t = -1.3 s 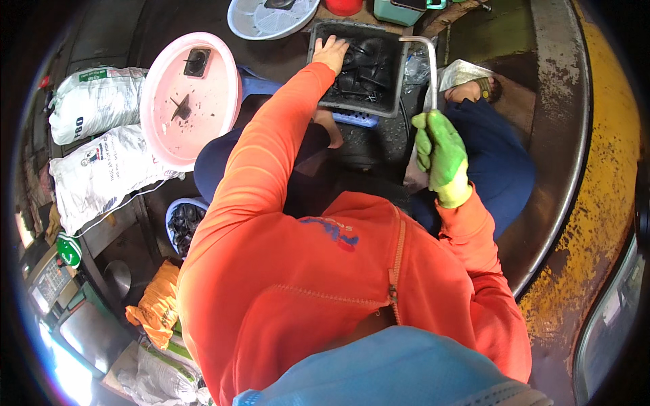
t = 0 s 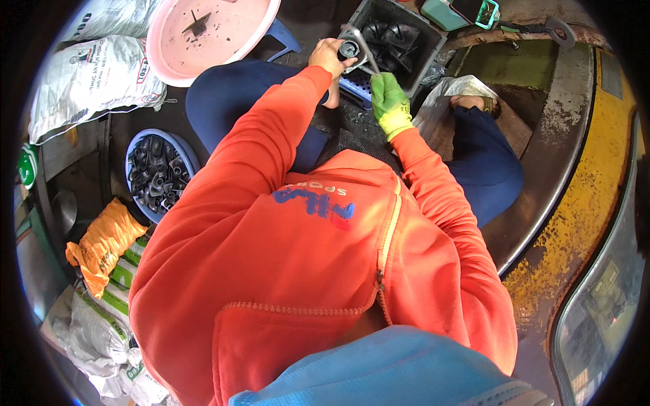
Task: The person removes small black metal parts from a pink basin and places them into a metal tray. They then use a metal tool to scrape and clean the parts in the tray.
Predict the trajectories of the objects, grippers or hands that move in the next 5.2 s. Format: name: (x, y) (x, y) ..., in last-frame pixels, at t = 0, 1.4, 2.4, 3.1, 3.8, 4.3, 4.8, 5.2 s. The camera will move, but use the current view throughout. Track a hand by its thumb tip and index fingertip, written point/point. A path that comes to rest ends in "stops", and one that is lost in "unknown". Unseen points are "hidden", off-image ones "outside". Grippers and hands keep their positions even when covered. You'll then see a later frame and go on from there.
L-shaped metal scraping tool: (368, 53) (372, 55) (368, 67) (374, 53) (368, 65) (364, 69) (495, 72) (486, 71)
black square part with round socket: (349, 51) (350, 50) (353, 50) (352, 48) (352, 49) (351, 50) outside hidden
left hand: (353, 59)/(344, 43) (355, 59)/(346, 42) (357, 58)/(346, 41) (354, 58)/(345, 40) (356, 60)/(346, 42) (353, 61)/(345, 41) outside (362, 6)/outside
right hand: (375, 81)/(378, 82) (376, 78)/(378, 80) (375, 79)/(379, 82) (374, 79)/(374, 81) (377, 83)/(380, 87) (372, 83)/(376, 87) (479, 102)/(465, 100) (477, 97)/(460, 92)

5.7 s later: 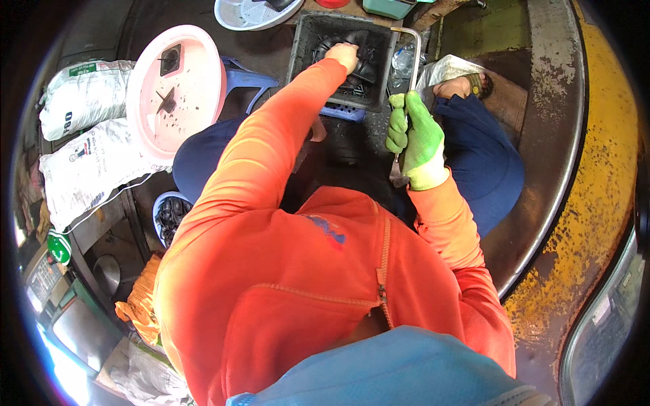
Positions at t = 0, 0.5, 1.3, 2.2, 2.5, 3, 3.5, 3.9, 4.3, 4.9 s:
L-shaped metal scraping tool: (415, 63) (322, 84) (318, 91) (321, 90) (322, 92) (325, 92) (326, 87) (324, 85) (324, 93) (326, 88)
black square part with round socket: (357, 49) (302, 79) (304, 77) (305, 78) (305, 79) stops
left hand: (356, 60)/(354, 47) (286, 79)/(282, 77) (316, 84)/(300, 64) (316, 85)/(300, 64) (317, 86)/(300, 65) stops
right hand: (412, 96)/(393, 102) (337, 103)/(338, 106) (330, 106)/(336, 104) (335, 105)/(340, 105) (333, 107)/(339, 107) (338, 108)/(343, 106) stops

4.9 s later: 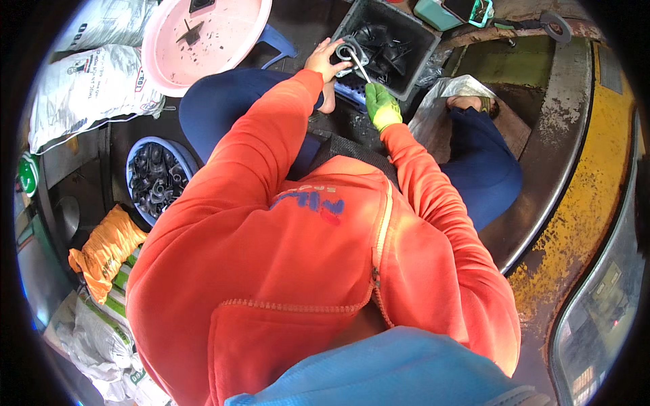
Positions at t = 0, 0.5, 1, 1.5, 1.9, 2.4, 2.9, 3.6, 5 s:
L-shaped metal scraping tool: (360, 66) (498, 53) (508, 74) (438, 55) (351, 65) (366, 58) (360, 59) (360, 69) (465, 61)
black square part with round socket: (346, 55) outside hidden hidden hidden hidden hidden hidden hidden
black square part with round socket: hidden (377, 35) (377, 35) (369, 35) (335, 49) (341, 49) (343, 51) (346, 52) hidden
left hand: (350, 67)/(342, 40) outside (379, 35)/(382, 23) (361, 33)/(354, 29) (329, 60)/(322, 41) (347, 60)/(341, 36) (348, 62)/(341, 38) (354, 60)/(340, 40) (369, 32)/(369, 26)
right hand: (369, 87)/(370, 90) (474, 97)/(458, 91) (492, 107)/(471, 99) (435, 90)/(427, 84) (362, 84)/(367, 87) (371, 80)/(372, 81) (368, 82)/(370, 86) (369, 85)/(372, 89) (455, 92)/(438, 95)

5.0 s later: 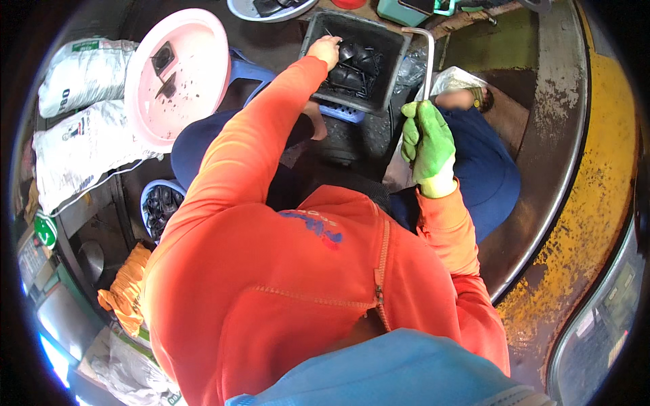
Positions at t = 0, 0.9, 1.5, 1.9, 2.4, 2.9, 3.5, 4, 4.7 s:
L-shaped metal scraping tool: (430, 66) (328, 90) (328, 92) (331, 83) (334, 88) (325, 69) (416, 80) (435, 70) (325, 85)
black square part with round socket: (345, 51) (317, 74) (318, 71) (318, 72) (319, 73) (319, 74) (277, 1) hidden hidden
black square part with round socket: (346, 77) (346, 77) (346, 77) (346, 77) (346, 77) (346, 77) (346, 77) (350, 80) (307, 75)
left hand: (337, 47)/(337, 39) (326, 86)/(310, 62) (325, 82)/(311, 58) (326, 83)/(313, 59) (327, 85)/(314, 59) (327, 86)/(314, 61) (296, 0)/outside (339, 87)/(343, 77) (296, 77)/(287, 70)
right hand: (424, 107)/(406, 113) (340, 106)/(347, 108) (342, 105)/(347, 107) (346, 102)/(352, 102) (347, 102)/(356, 105) (341, 101)/(346, 99) (419, 123)/(408, 117) (435, 111)/(410, 111) (339, 106)/(341, 108)

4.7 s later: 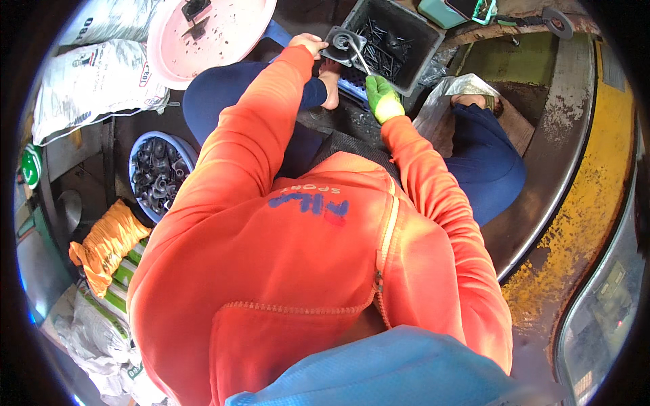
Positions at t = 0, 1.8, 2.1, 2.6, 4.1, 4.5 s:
L-shaped metal scraping tool: (360, 57) (387, 36) (495, 63) (489, 71) (362, 60) (369, 46)
black square part with round socket: (343, 45) (351, 12) outside hidden hidden hidden
black square part with round socket: (395, 45) (395, 45) (395, 45) (389, 43) (353, 45) (353, 45)
left hand: (330, 46)/(320, 39) (356, 37)/(338, 18) outside (386, 48)/(388, 45) (357, 57)/(348, 32) (357, 58)/(350, 33)
right hand: (369, 78)/(368, 82) (391, 69)/(389, 74) (478, 102)/(463, 100) (478, 102)/(459, 100) (372, 76)/(377, 80) (376, 74)/(376, 73)

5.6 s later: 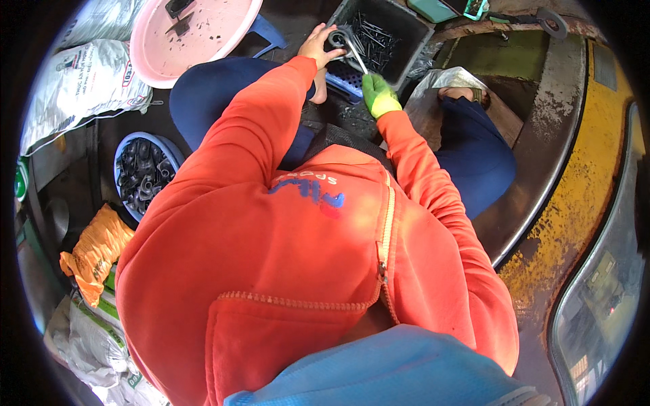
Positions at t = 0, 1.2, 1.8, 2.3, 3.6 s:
L-shaped metal scraping tool: (357, 57) (357, 57) (357, 55) (385, 32) (468, 62)
black square part with round socket: (339, 42) (340, 41) (341, 42) (350, 22) hidden
left hand: (344, 53)/(336, 28) (344, 55)/(337, 29) (345, 55)/(336, 30) (349, 43)/(339, 19) outside
right hand: (367, 74)/(369, 79) (367, 72)/(369, 77) (369, 73)/(372, 79) (396, 69)/(393, 72) (458, 98)/(446, 96)

